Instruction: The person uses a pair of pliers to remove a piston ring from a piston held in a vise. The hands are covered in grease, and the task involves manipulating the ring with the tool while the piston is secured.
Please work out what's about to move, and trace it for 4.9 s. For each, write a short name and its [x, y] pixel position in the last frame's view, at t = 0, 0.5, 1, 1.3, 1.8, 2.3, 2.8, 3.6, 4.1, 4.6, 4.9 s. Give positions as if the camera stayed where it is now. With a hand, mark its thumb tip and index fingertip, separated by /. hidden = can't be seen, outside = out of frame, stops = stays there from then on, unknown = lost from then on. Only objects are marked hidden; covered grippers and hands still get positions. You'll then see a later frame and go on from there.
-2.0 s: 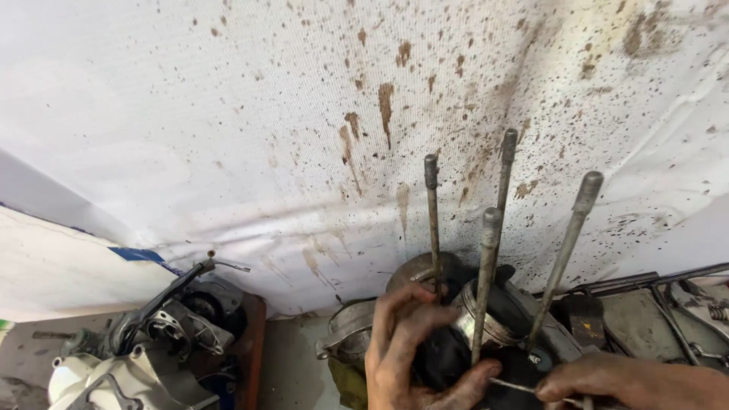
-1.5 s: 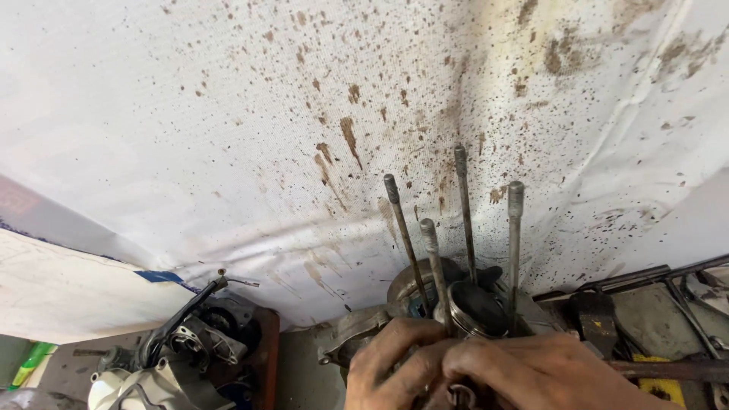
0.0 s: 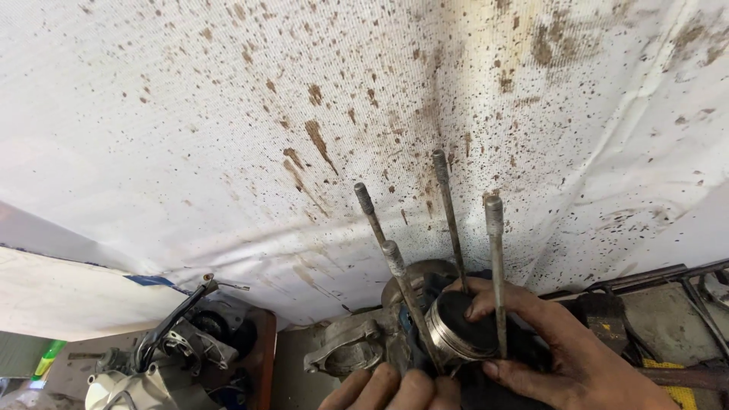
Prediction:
right hand: [495, 366]/[479, 313] [498, 368]/[482, 315] [498, 367]/[484, 314] [501, 367]/[488, 316] [500, 369]/[487, 320] [501, 367]/[488, 316] [495, 364]/[483, 299] [504, 365]/[491, 322] [503, 370]/[489, 305] [498, 367]/[484, 310] [499, 369]/[485, 313]

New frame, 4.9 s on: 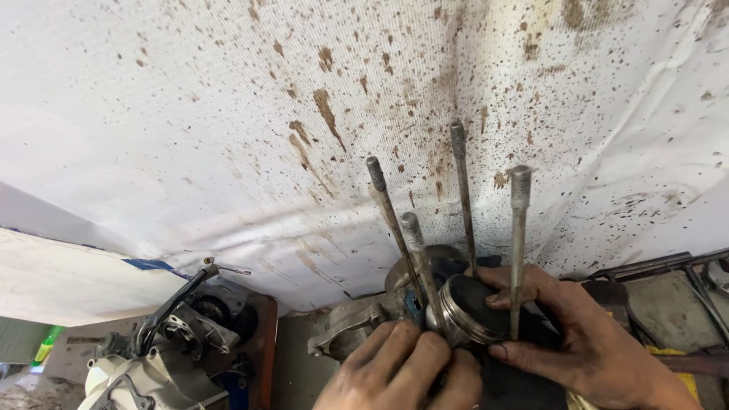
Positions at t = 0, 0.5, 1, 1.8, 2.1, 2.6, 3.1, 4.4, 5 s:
thin metal pick tool: hidden hidden hidden [466, 361] [464, 365] [457, 367] [439, 374] [530, 361] [527, 365]
left hand: [457, 387]/[461, 369] [457, 371]/[462, 373] [460, 375]/[458, 366] [467, 362]/[438, 389] [467, 368]/[435, 390] [456, 369]/[426, 385] [441, 371]/[411, 373] [470, 370]/[440, 279] [464, 356]/[440, 277]
right hand: [505, 350]/[492, 293] [504, 346]/[492, 290] [502, 351]/[487, 282] [504, 351]/[491, 282] [506, 350]/[496, 281] [509, 342]/[499, 282] [509, 343]/[500, 299] [559, 396]/[566, 371] [553, 401]/[560, 375]

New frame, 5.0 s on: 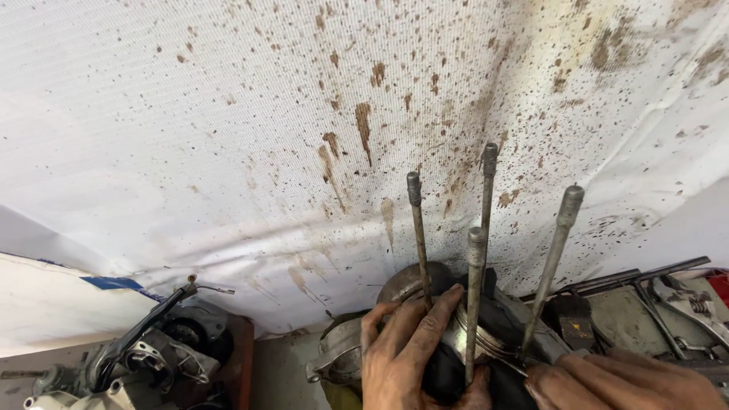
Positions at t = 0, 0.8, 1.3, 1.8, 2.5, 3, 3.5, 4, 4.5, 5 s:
thin metal pick tool: [518, 371] [515, 367] [506, 359] [516, 364] [509, 366] [498, 363] [493, 365] stops
left hand: [478, 366]/[450, 289] [476, 369]/[449, 283] [485, 373]/[447, 274] [490, 375]/[450, 282] [489, 368]/[455, 281] [484, 368]/[455, 280] [483, 365]/[452, 285] [484, 367]/[453, 286] [488, 368]/[458, 288] [490, 371]/[453, 289]
right hand: [546, 403]/[548, 378] [541, 395]/[544, 370] [532, 381]/[543, 360] [549, 397]/[543, 370] [531, 391]/[538, 362] [534, 383]/[535, 352] [508, 368]/[506, 343] [505, 369]/[500, 353] [486, 376]/[489, 369] [505, 367]/[498, 347]

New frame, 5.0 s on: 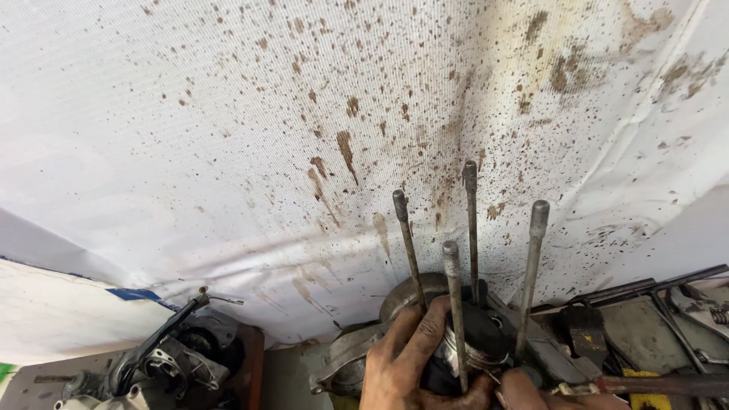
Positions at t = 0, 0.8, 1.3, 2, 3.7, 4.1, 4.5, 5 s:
thin metal pick tool: [496, 379] [503, 383] [502, 379] [493, 382] [480, 375] stops
left hand: [481, 381]/[446, 301] [479, 372]/[445, 298] [483, 376]/[458, 289] [482, 366]/[459, 299] [486, 370]/[452, 292] [491, 376]/[454, 295] [490, 375]/[460, 305] [499, 376]/[456, 306]
right hand: [511, 382]/[505, 361] [517, 394]/[523, 368] [515, 401]/[519, 372] [512, 407]/[516, 379] [531, 400]/[533, 389] [502, 398]/[504, 368] [501, 405]/[507, 371] [501, 395]/[511, 375]

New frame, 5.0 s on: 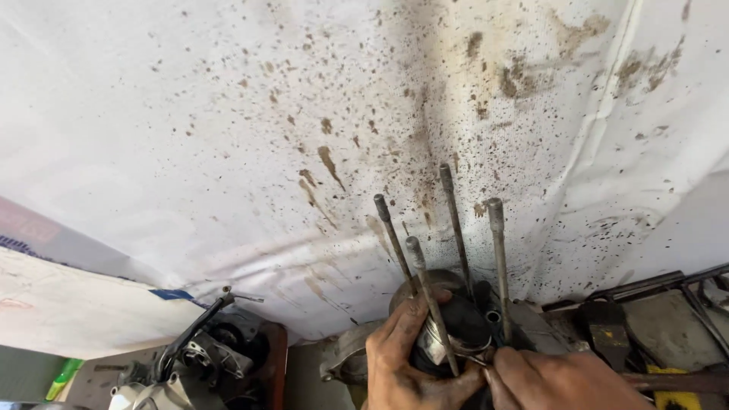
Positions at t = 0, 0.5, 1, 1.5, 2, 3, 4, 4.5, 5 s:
thin metal pick tool: [481, 363] [498, 351] [515, 368] [505, 368] [498, 360] [503, 363] [498, 357] stops
silver piston with black crown: [453, 333] [456, 319] [452, 319] [456, 323] [461, 323] stops
left hand: [477, 360]/[433, 293] [481, 353]/[444, 283] [463, 356]/[446, 269] [468, 363]/[455, 280] [468, 358]/[456, 290] [474, 359]/[450, 278] [469, 357]/[448, 280] stops
right hand: [500, 386]/[511, 368] [524, 382]/[534, 369] [546, 401]/[543, 361] [524, 399]/[525, 363] [515, 381]/[518, 366] [528, 384]/[535, 364] [538, 396]/[524, 352] [543, 387]/[530, 352] [543, 391]/[526, 353]

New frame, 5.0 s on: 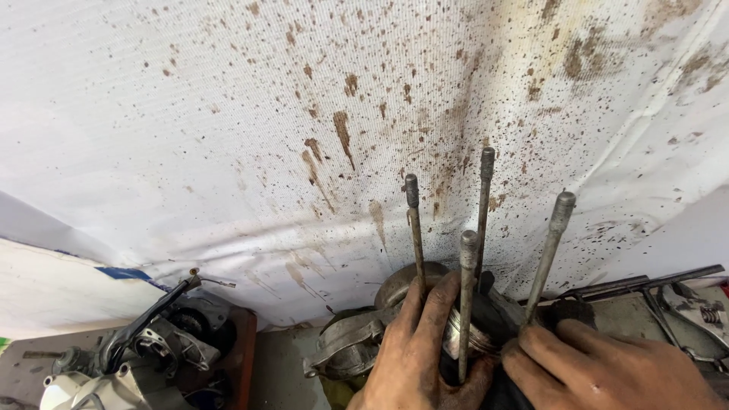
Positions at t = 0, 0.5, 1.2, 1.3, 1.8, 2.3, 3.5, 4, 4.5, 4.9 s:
left hand: [486, 365]/[454, 272] [484, 365]/[455, 271] [491, 359]/[461, 265] [490, 358]/[466, 268] [492, 360]/[468, 279] [490, 361]/[468, 282] [497, 366]/[476, 285] [495, 369]/[477, 287] [493, 366]/[473, 290] [488, 364]/[472, 281]
right hand: [543, 391]/[525, 352] [548, 392]/[526, 351] [546, 393]/[519, 354] [547, 394]/[520, 354] [544, 395]/[516, 357] [543, 394]/[518, 355] [549, 393]/[527, 358] [555, 393]/[523, 354] [539, 388]/[514, 362] [542, 385]/[517, 360]

